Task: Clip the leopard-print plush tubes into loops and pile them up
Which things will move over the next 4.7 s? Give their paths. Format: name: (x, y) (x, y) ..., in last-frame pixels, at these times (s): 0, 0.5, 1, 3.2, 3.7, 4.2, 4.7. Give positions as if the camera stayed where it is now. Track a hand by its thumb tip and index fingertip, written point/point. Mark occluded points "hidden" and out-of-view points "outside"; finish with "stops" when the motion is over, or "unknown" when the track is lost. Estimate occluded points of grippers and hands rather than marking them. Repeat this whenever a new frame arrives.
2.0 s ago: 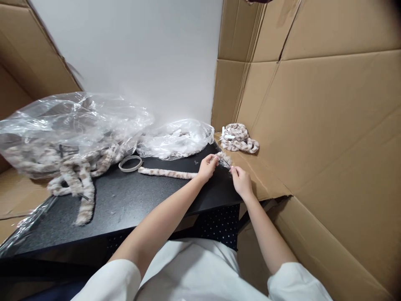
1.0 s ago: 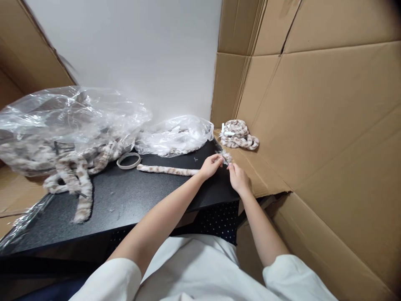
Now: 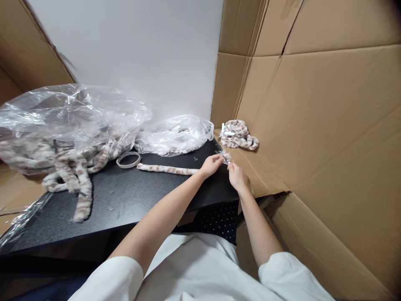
leopard-print plush tube: (179, 171) (179, 170) (179, 170) (179, 171) (175, 166) (151, 183) (149, 190)
pink thread snips: (226, 162) (226, 163) (227, 163) (243, 157) (246, 159) (250, 167) (250, 167)
left hand: (225, 159)/(223, 163) (225, 159)/(224, 163) (224, 159)/(223, 163) (218, 152)/(214, 158) (185, 115)/(177, 129) (97, 174)/(99, 197) (127, 172)/(123, 156)
right hand: (230, 163)/(226, 169) (230, 162)/(226, 169) (230, 163)/(227, 168) (245, 156)/(240, 161) (234, 158)/(234, 158) (169, 148)/(166, 148) (174, 145)/(173, 149)

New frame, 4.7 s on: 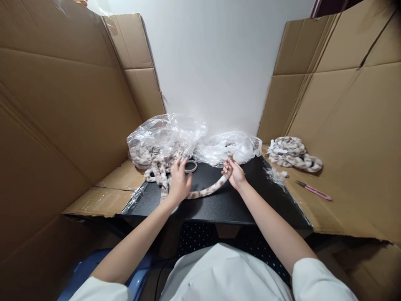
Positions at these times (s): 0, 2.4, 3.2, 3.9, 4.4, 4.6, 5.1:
leopard-print plush tube: (206, 192) (210, 192) (211, 192) (212, 193) (215, 195) stops
left hand: (193, 174)/(192, 161) (214, 158)/(212, 157) (218, 163)/(212, 156) (218, 163)/(214, 159) (220, 167)/(216, 161) (220, 168)/(217, 162) (226, 175)/(225, 172)
right hand: (228, 156)/(227, 160) (224, 164)/(221, 168) (221, 170)/(220, 174) (222, 168)/(222, 174) (224, 168)/(224, 172) (225, 165)/(224, 167) (226, 167)/(229, 170)

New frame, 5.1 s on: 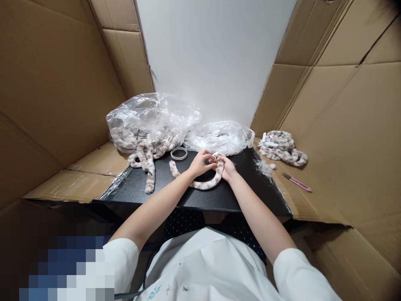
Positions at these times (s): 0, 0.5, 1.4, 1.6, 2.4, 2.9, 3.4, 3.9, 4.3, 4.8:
roll of tape: (179, 153) (179, 153) (179, 153) (179, 153) (179, 153) (190, 154) (202, 158) (194, 146) (200, 154) (196, 158)
left hand: (216, 165)/(216, 162) (212, 154)/(210, 155) (212, 155)/(210, 153) (207, 154)/(206, 152) (201, 159)/(203, 154) (198, 155)/(195, 158) (206, 161)/(207, 162) (201, 157)/(198, 162) (202, 164)/(199, 168) (201, 160)/(192, 163)
right hand: (217, 157)/(220, 160) (210, 158)/(212, 162) (213, 156)/(215, 156) (214, 156)/(216, 157) (215, 162)/(214, 161) (212, 159)/(213, 158) (207, 160)/(212, 159) (206, 162)/(208, 165) (206, 163)/(210, 160) (212, 160)/(215, 166)

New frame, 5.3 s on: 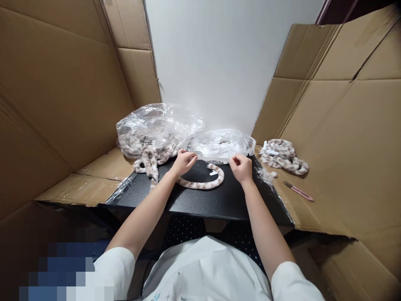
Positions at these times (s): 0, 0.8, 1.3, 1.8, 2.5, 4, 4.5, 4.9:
leopard-print plush tube: (206, 186) (206, 186) (206, 186) (206, 186) (204, 188) (208, 188) (209, 191) (217, 181)
roll of tape: (189, 156) (193, 162) (195, 165) (195, 166) (183, 154) (184, 162) stops
left hand: (197, 157)/(196, 162) (200, 164)/(198, 167) (202, 168)/(194, 169) (202, 168)/(197, 171) (192, 152)/(186, 154) (209, 167)/(209, 166) (213, 171)/(211, 176) (210, 162)/(208, 168)
right hand: (231, 160)/(232, 165) (207, 170)/(210, 160) (207, 175)/(208, 162) (205, 171)/(207, 174) (207, 166)/(207, 168) (217, 169)/(234, 150) (213, 171)/(228, 150) (222, 167)/(234, 150)

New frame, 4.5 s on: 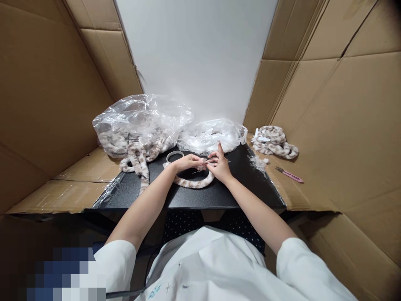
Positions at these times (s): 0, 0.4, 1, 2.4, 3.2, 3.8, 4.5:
leopard-print plush tube: (202, 184) (210, 173) (217, 176) (222, 176) (217, 193) (216, 195) (215, 197)
left hand: (205, 164)/(204, 169) (201, 155)/(200, 161) (202, 159)/(201, 160) (208, 154)/(206, 157) (210, 162)/(209, 165) (209, 165)/(207, 157) (208, 166)/(209, 167)
right hand: (206, 163)/(219, 140) (214, 159)/(226, 140) (221, 149)/(219, 152) (215, 146)/(216, 149) (207, 160)/(213, 153) (207, 161)/(213, 155) (208, 161)/(216, 156)

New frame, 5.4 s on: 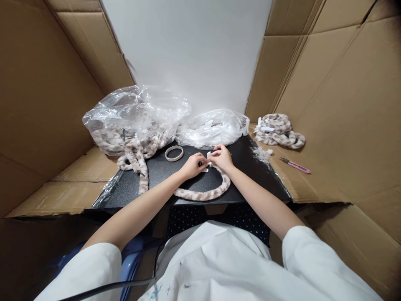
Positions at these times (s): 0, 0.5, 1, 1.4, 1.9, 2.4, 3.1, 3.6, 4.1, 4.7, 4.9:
left hand: (208, 165)/(209, 164) (207, 163)/(207, 165) (208, 163)/(209, 166) (208, 163)/(209, 163) (208, 164)/(207, 165) (207, 165)/(208, 165) (205, 160)/(207, 162) (208, 159)/(205, 161) (207, 158)/(204, 157) (208, 160)/(210, 159) (210, 160)/(211, 160)
right hand: (208, 159)/(215, 151) (207, 160)/(213, 152) (210, 159)/(215, 151) (210, 158)/(215, 152) (210, 160)/(215, 153) (211, 166)/(213, 159) (211, 163)/(215, 157) (211, 163)/(211, 159) (214, 157)/(215, 150) (211, 157)/(208, 166) (209, 157)/(210, 158)

